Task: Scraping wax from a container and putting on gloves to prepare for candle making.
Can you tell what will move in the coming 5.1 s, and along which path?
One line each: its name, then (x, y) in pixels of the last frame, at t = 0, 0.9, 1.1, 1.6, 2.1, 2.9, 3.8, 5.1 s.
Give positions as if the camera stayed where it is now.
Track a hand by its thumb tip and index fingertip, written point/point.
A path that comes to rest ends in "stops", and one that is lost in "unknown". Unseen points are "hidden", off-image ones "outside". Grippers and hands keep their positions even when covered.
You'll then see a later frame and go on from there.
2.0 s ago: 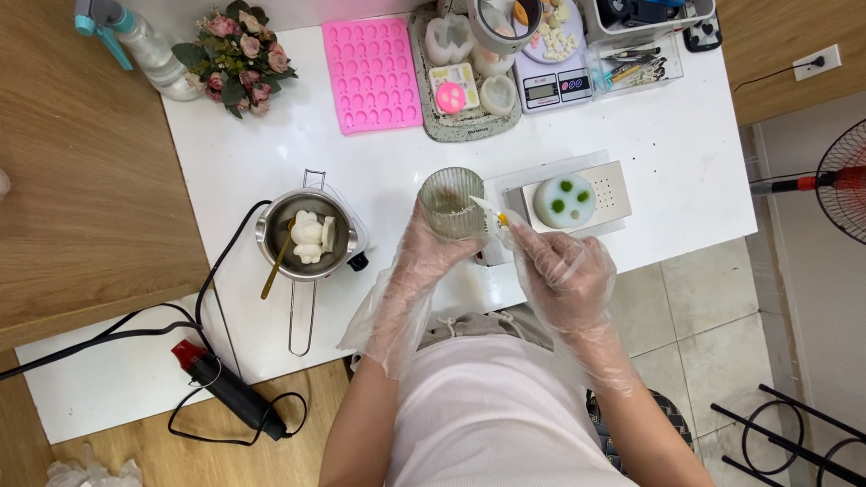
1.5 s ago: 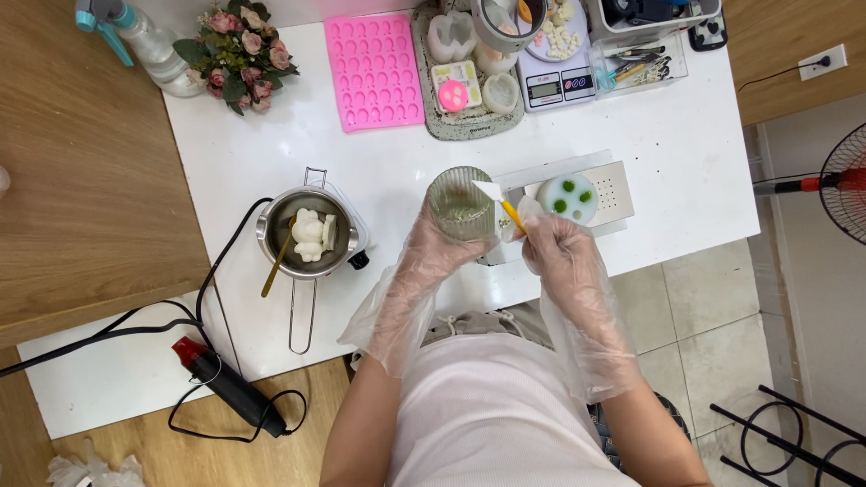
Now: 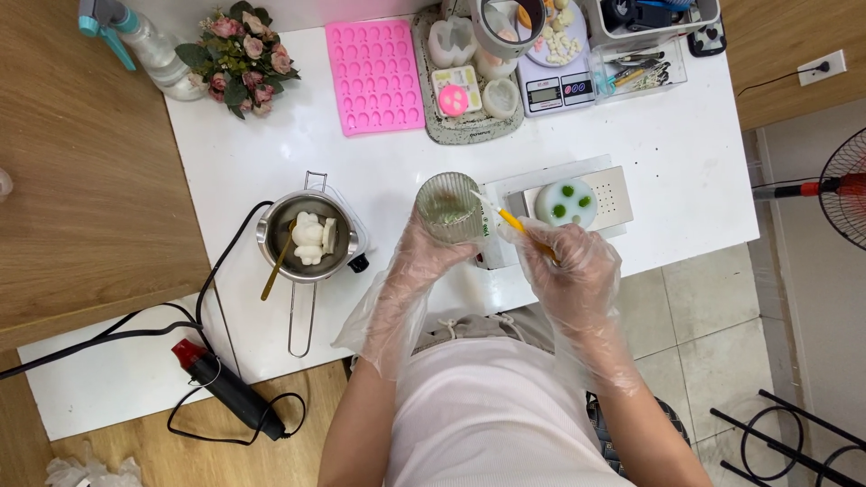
ribbed glass jar: (451, 207) (464, 255) (463, 265) (464, 271) (468, 266) (462, 260) (433, 240) (431, 247)
small scraper with yellow handle: (507, 216) (518, 241) (513, 265) (488, 290) (477, 277) (510, 251) (495, 246) (449, 260)
left hand: (481, 246)/(458, 199) (473, 271)/(453, 217) (471, 282)/(458, 227) (469, 302)/(460, 244) (474, 300)/(465, 241) (483, 293)/(466, 237) (457, 261)/(424, 223) (453, 262)/(427, 224)
right hand: (517, 237)/(528, 235) (546, 251)/(533, 233) (537, 280)/(514, 253) (516, 294)/(495, 278) (523, 278)/(487, 269) (550, 264)/(549, 268) (514, 244)/(491, 270) (451, 263)/(454, 288)

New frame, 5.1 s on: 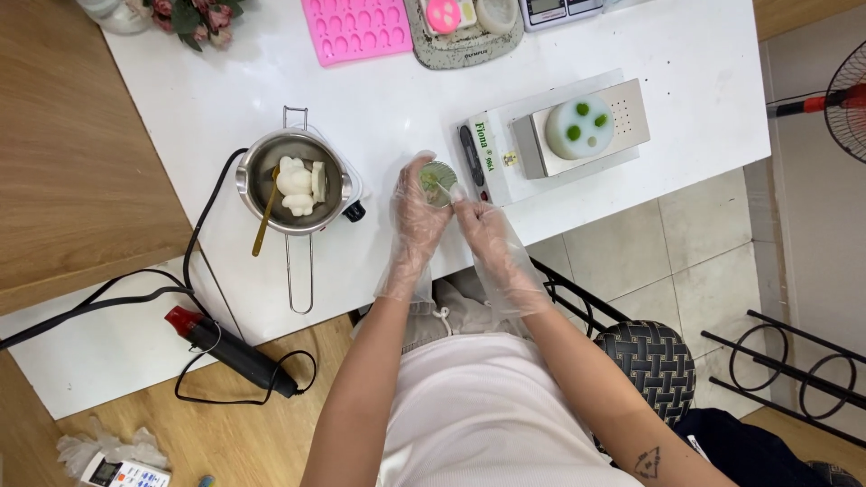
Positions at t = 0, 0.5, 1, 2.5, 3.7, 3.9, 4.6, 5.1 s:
small scraper with yellow handle: (453, 198) (457, 200) (469, 202) (469, 237) (468, 234) (482, 216) (462, 198) (448, 184)
left hand: (460, 197)/(430, 157) (465, 198)/(431, 157) (458, 195)/(432, 154) (456, 201)/(427, 161) (450, 204)/(422, 162) (449, 205)/(425, 166) (440, 208)/(419, 171) (439, 205)/(420, 172)
right hand: (456, 200)/(461, 227) (460, 205)/(466, 235) (474, 206)/(473, 233) (470, 231)/(463, 242) (469, 238)/(471, 239) (488, 223)/(489, 213) (453, 193)/(479, 190) (446, 195)/(484, 197)

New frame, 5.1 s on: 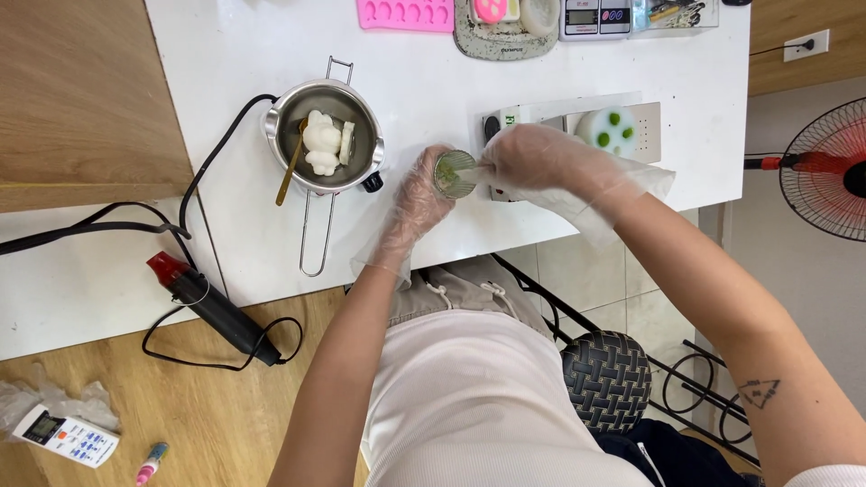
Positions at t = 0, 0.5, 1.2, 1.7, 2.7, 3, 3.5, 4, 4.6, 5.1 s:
ribbed glass jar: (455, 174) (455, 175) (456, 174) (457, 175) (456, 174) (456, 174) (454, 169) (459, 109) (430, 154) (386, 221)
small scraper with yellow handle: (480, 168) (476, 186) (480, 208) (494, 177) (498, 186) (491, 214) (514, 201) (487, 203) (479, 200) (417, 256)
left hand: (459, 189)/(448, 152) (460, 193)/(450, 151) (461, 193)/(449, 152) (463, 192)/(450, 153) (464, 192)/(453, 151) (461, 193)/(452, 152) (465, 187)/(454, 147) (483, 137)/(461, 78) (475, 177)/(428, 115) (433, 234)/(379, 184)
right hand: (477, 179)/(513, 187) (478, 193)/(486, 185) (495, 221)/(483, 201) (492, 190)/(495, 191) (506, 200)/(511, 195) (496, 221)/(503, 219) (516, 219)/(514, 215) (496, 230)/(492, 207) (495, 223)/(477, 213) (433, 267)/(421, 255)

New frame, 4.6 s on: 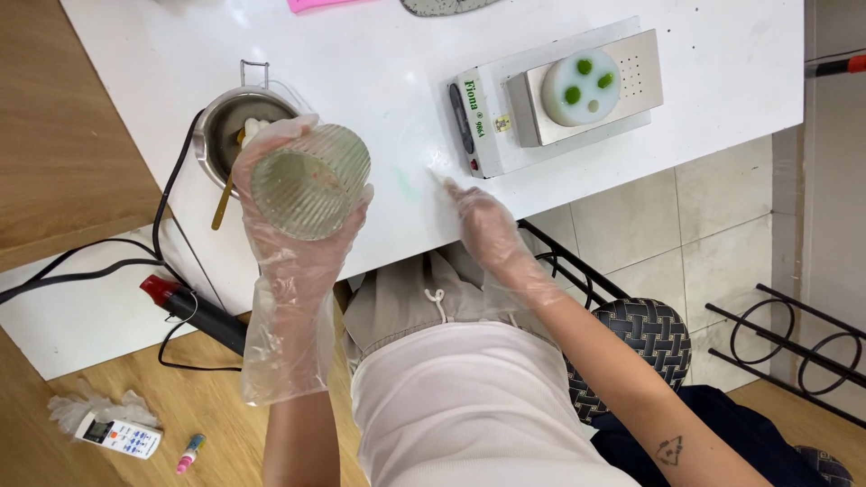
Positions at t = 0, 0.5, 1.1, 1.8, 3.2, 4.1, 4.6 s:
ribbed glass jar: (310, 184) (285, 259) (282, 300) (260, 323) (215, 330) (340, 261) (399, 168)
small scraper with yellow handle: (449, 187) (391, 254) (380, 282) (416, 223) (439, 143) (410, 209) (419, 183)
left hand: (379, 194)/(290, 144) (348, 261)/(264, 224) (338, 303)/(264, 269) (316, 323)/(236, 288) (277, 325)/(175, 300) (377, 267)/(318, 221) (423, 181)/(387, 145)
right hand: (470, 209)/(450, 200) (408, 265)/(396, 253) (387, 302)/(383, 294) (408, 238)/(416, 229) (447, 178)/(454, 166) (426, 227)/(408, 205) (432, 204)/(424, 190)

